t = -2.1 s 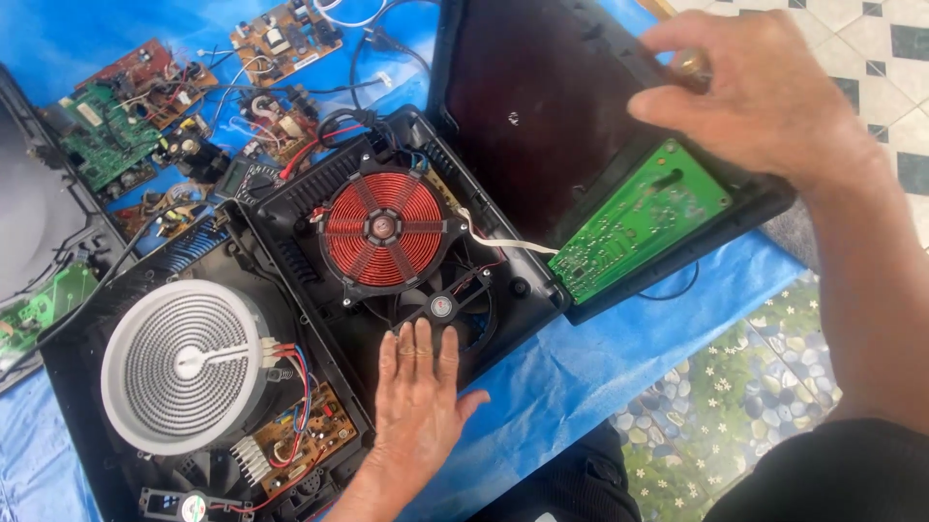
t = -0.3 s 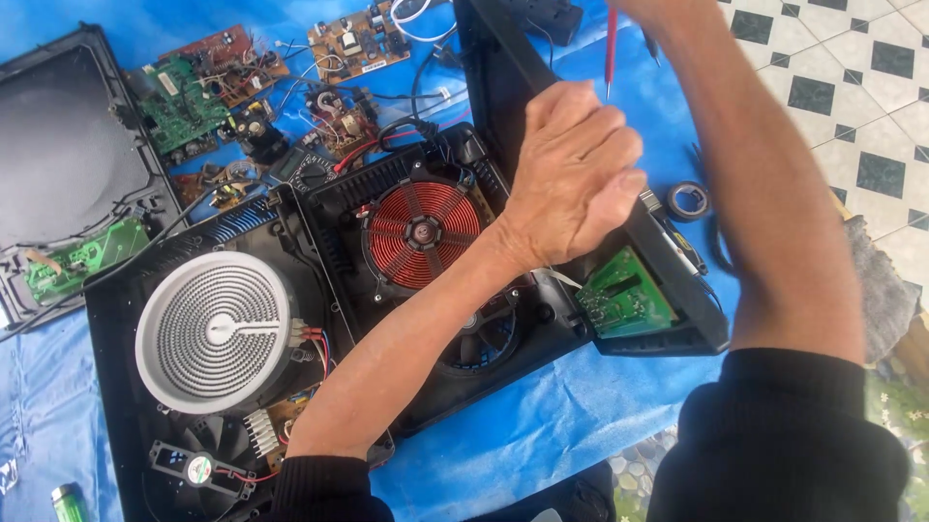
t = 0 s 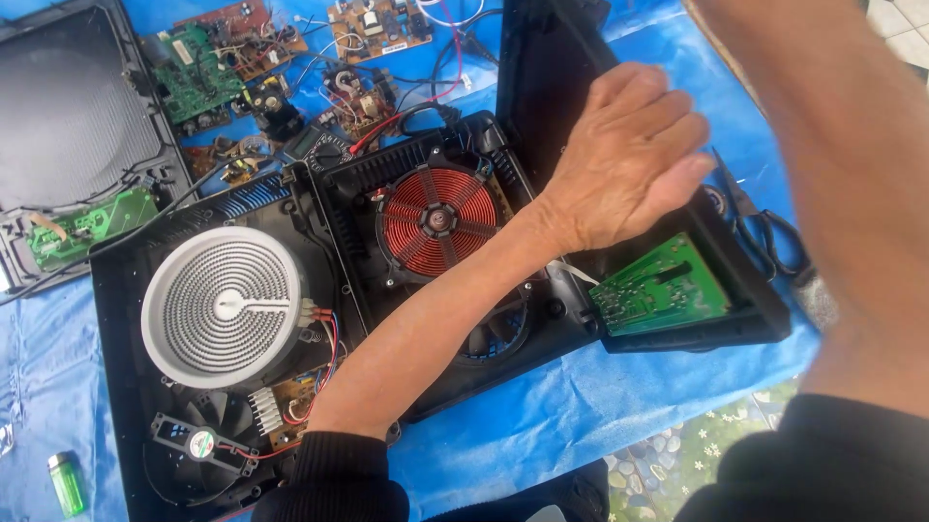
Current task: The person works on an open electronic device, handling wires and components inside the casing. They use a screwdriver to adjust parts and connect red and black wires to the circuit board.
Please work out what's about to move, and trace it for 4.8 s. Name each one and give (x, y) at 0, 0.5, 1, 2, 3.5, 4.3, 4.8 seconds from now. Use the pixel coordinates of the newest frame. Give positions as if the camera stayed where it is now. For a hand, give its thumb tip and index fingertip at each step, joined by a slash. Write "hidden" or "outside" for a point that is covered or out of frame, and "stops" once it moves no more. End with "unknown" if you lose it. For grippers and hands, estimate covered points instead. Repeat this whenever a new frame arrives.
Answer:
black glass cooktop lid with green circuit board: (631, 188) (664, 187) (666, 198) (493, 217) (646, 211) stops
red multimeter probe with lead: hidden (786, 298) (623, 345) hidden (405, 434) (293, 518) (433, 449)
black multimeter probe with lead: hidden (748, 273) hidden hidden (401, 438) outside (423, 501)
clear-handled tester screwdriver: hidden (823, 320) (877, 297) (755, 412) (813, 286) (542, 428) (522, 419)
left hand: (697, 156)/(679, 161) (814, 158)/(765, 144) (797, 173)/(794, 134) (536, 286)/(546, 196) (394, 395)/(425, 399) outside (419, 457)/(443, 445)

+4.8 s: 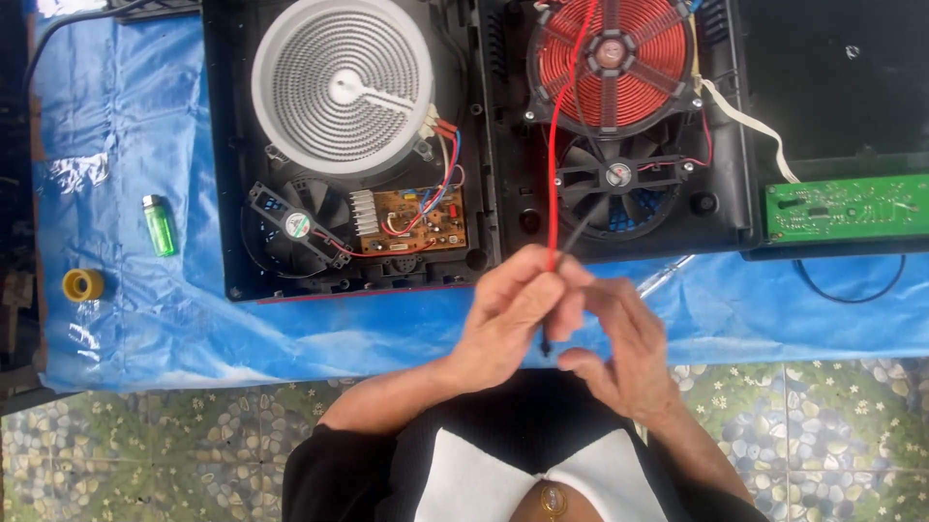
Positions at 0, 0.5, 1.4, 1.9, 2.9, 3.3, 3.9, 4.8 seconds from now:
red multimeter probe with lead: (552, 283) (567, 290) (586, 267) (560, 212) (481, 181) (459, 206) (476, 143) (472, 62)
black multimeter probe with lead: (547, 322) (552, 284) (546, 266) (403, 301) (263, 221) (346, 239) (340, 208) (387, 128)
left hand: (556, 279)/(582, 277) (542, 314)/(535, 245) (534, 278)/(521, 252) (398, 295)/(404, 289) (286, 219)/(284, 218) (373, 238)/(368, 232) (365, 205)/(360, 198) (413, 133)/(410, 128)
right hand: (553, 358)/(565, 304) (531, 303)/(528, 290) (529, 278)/(526, 258) (552, 232)/(536, 208) (477, 137)/(479, 154) (446, 208)/(448, 205) (488, 121)/(481, 131) (505, 51)/(485, 51)

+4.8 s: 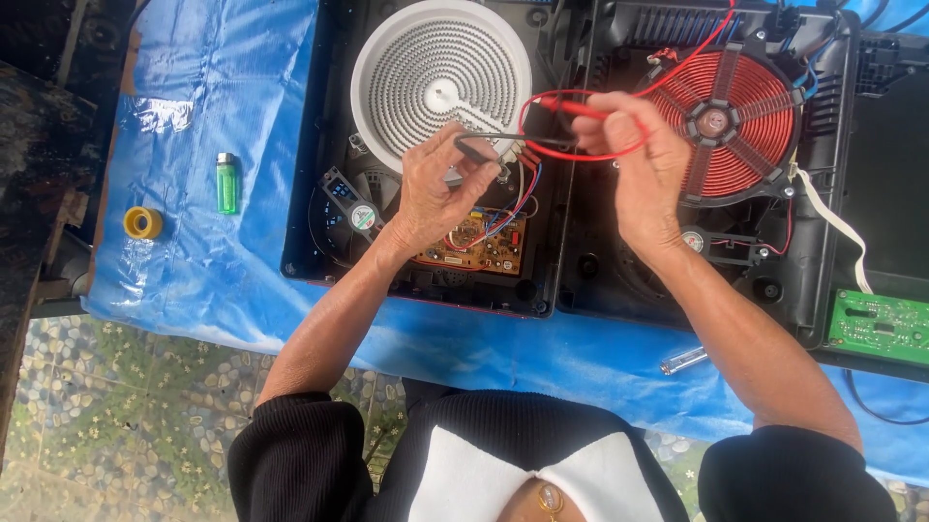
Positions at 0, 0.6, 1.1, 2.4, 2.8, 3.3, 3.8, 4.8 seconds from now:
red multimeter probe with lead: (575, 109) (568, 148) (575, 147) (569, 136) (573, 142) (563, 145) stops
black multimeter probe with lead: (476, 152) (529, 134) (521, 163) (514, 156) (492, 124) (503, 133) stops
left hand: (500, 162)/(499, 157) (546, 153)/(551, 139) (536, 183)/(532, 184) (529, 172)/(531, 166) (512, 143)/(510, 120) (520, 142)/(521, 132) stops
right hand: (613, 108)/(590, 101) (572, 136)/(560, 138) (592, 126)/(579, 134) (596, 126)/(588, 131) (586, 143)/(578, 132) (574, 147)/(568, 134) stops

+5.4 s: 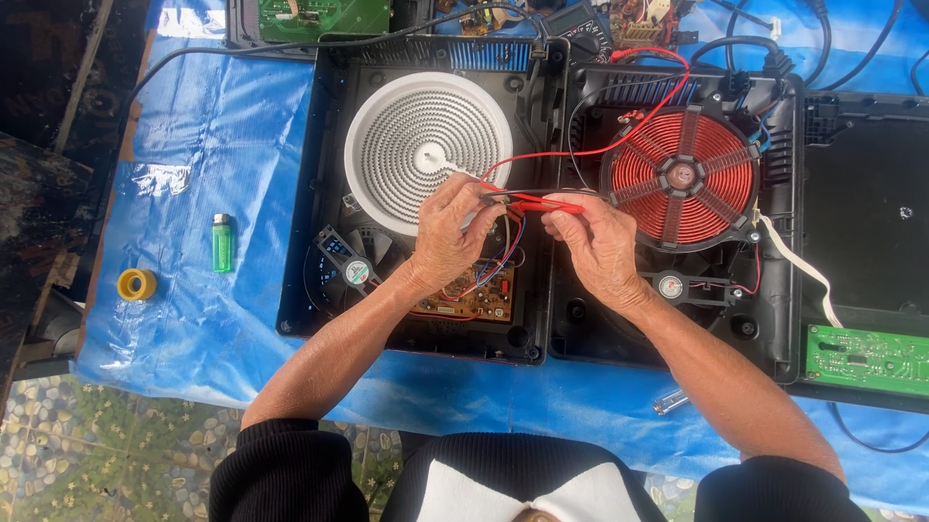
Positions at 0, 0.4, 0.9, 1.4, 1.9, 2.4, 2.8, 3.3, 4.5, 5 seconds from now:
left hand: (504, 200)/(500, 196) (507, 205)/(502, 200) (506, 205)/(503, 202) (504, 206)/(502, 202) (505, 203)/(505, 201) (505, 203)/(504, 204) (504, 207)/(502, 204) (510, 209)/(506, 205) (518, 216)/(508, 213) (513, 210)/(508, 205)
right hand: (555, 211)/(549, 199) (534, 204)/(530, 194) (537, 206)/(537, 200) (545, 206)/(544, 198) (547, 206)/(546, 201) (545, 209)/(544, 204) (543, 214)/(543, 210) (554, 205)/(558, 203) (555, 204)/(559, 203) (551, 208)/(546, 206)

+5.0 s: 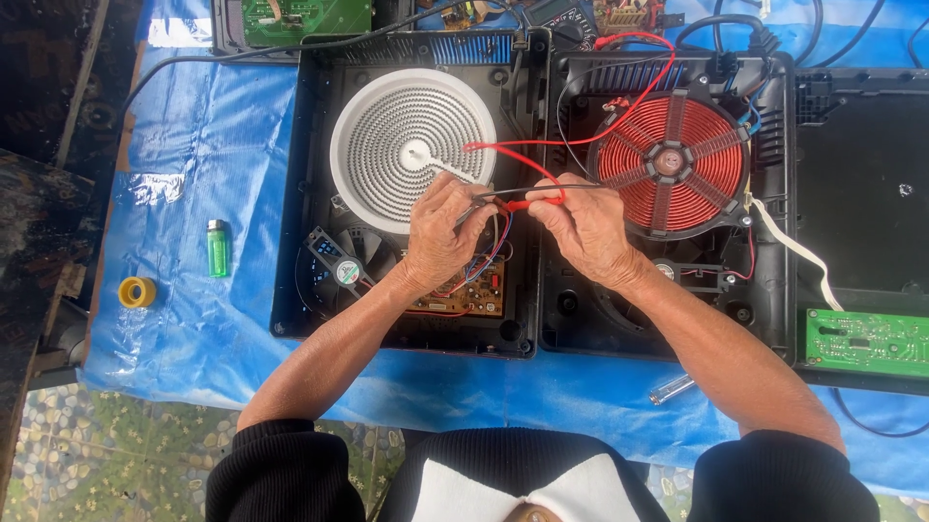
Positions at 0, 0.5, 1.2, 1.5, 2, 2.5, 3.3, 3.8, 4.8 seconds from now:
red multimeter probe with lead: (528, 204) (522, 204) (524, 207) (523, 214) (524, 216) (522, 217) (520, 227) (510, 238) (528, 227)
black multimeter probe with lead: (483, 199) (484, 204) (465, 211) (464, 213) (465, 218) (476, 229) (481, 236) (434, 269) (394, 276)
left hand: (495, 203)/(491, 199) (498, 206)/(494, 201) (486, 218)/(482, 211) (485, 220)/(481, 218) (481, 224)/(477, 219) (489, 231)/(491, 221) (497, 240)/(492, 229) (458, 271)/(454, 263) (421, 278)/(414, 272)
right hand: (533, 201)/(528, 198) (525, 202)/(519, 196) (541, 199)/(535, 199) (525, 210)/(522, 209) (524, 209)/(522, 211) (521, 209)/(522, 210) (520, 215)/(519, 219) (513, 226)/(510, 228) (535, 202)/(535, 213)

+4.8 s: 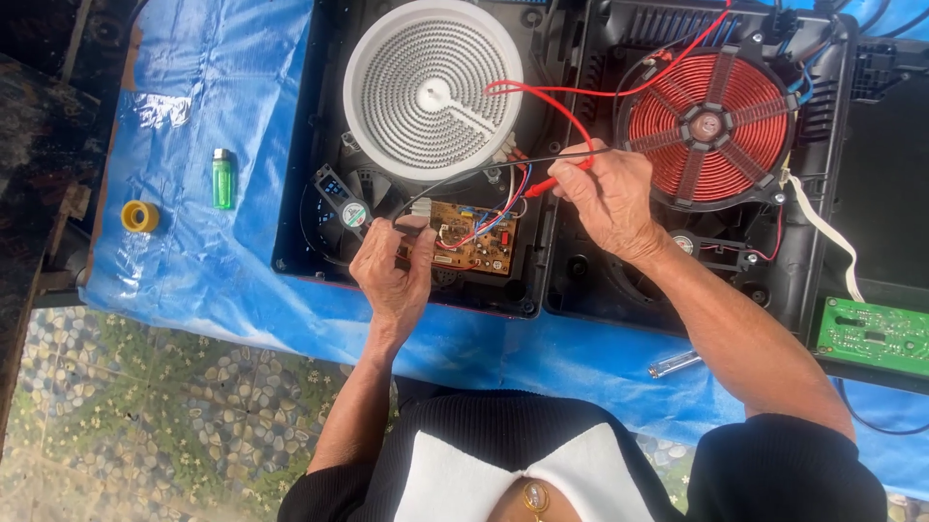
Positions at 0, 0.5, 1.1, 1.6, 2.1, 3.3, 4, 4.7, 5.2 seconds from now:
red multimeter probe with lead: (549, 184) (532, 209) (530, 210) (531, 210) (532, 205) (529, 204) (529, 207) (517, 218) (516, 216)
black multimeter probe with lead: (404, 222) (393, 231) (399, 234) (397, 236) (398, 233) (413, 241) (420, 245) stops
right hand: (560, 157)/(558, 170) (528, 197)/(532, 200) (529, 196)/(531, 201) (532, 194)/(536, 198) (535, 193)/(537, 195) (535, 190)/(537, 201) (530, 194)/(538, 205) (517, 208)/(523, 213) (520, 210)/(519, 212)

